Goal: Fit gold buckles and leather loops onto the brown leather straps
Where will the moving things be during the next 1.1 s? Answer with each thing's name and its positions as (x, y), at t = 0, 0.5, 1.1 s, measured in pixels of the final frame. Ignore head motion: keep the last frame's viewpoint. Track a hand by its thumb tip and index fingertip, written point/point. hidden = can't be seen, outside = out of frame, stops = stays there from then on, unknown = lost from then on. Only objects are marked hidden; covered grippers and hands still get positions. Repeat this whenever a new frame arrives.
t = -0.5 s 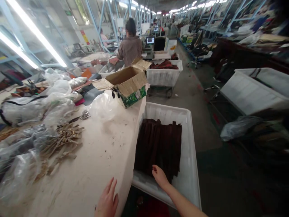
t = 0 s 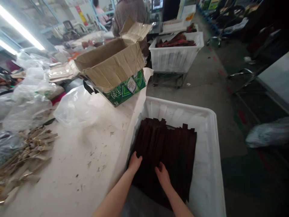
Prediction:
bundle of plain brown leather straps: (149, 154) (150, 149) (149, 147)
left hand: (140, 156)/(136, 151) (144, 148)/(138, 145) (147, 147)/(144, 145)
right hand: (157, 166)/(159, 162) (156, 156)/(160, 155) (152, 153)/(155, 153)

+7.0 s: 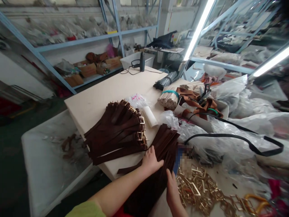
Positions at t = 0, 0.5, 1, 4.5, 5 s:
pile of brown straps with gold buckles: (117, 133) (117, 133) (117, 133) (112, 131) (111, 137)
left hand: (163, 162)/(153, 146) (163, 180)/(158, 158) (154, 169)/(154, 155) (124, 141)/(126, 141) (125, 150)/(128, 151)
right hand: (167, 171)/(166, 166) (169, 180)/(170, 176) (163, 173)/(163, 165) unknown

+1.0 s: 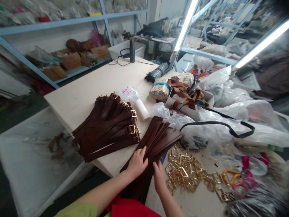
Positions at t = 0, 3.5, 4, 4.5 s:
pile of brown straps with gold buckles: (108, 127) (101, 127) (100, 133) (98, 126)
left hand: (147, 159)/(146, 147) (115, 136)/(118, 136) (117, 144)/(121, 146) (102, 150)/(103, 147)

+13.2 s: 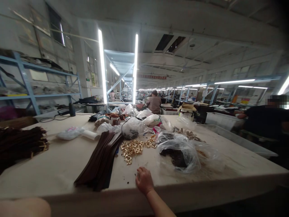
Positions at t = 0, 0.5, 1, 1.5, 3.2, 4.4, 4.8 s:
right hand: (138, 176)/(137, 171) (139, 177)/(137, 172) (139, 176)/(140, 168) (150, 177)/(151, 168) unknown

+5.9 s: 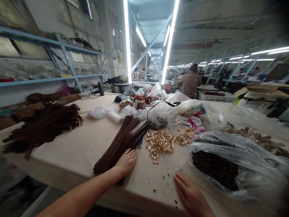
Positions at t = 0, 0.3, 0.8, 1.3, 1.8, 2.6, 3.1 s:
bundle of plain brown leather straps: (121, 146) (116, 142) (114, 140) (116, 142) (117, 141) (119, 146) (119, 146)
single brown leather strap: hidden hidden hidden hidden hidden (120, 143) (158, 197)
left hand: (134, 161)/(139, 156) (120, 159)/(128, 155) (127, 133)/(127, 131) (130, 140)/(127, 136) (128, 143)/(126, 142) (126, 148)/(124, 149) (153, 203)/(153, 203)
right hand: (179, 188)/(174, 177) (178, 189)/(174, 177) (179, 188)/(174, 178) (181, 187)/(175, 177) (181, 187)/(176, 177) (180, 188)/(176, 178) (175, 177)/(170, 179)

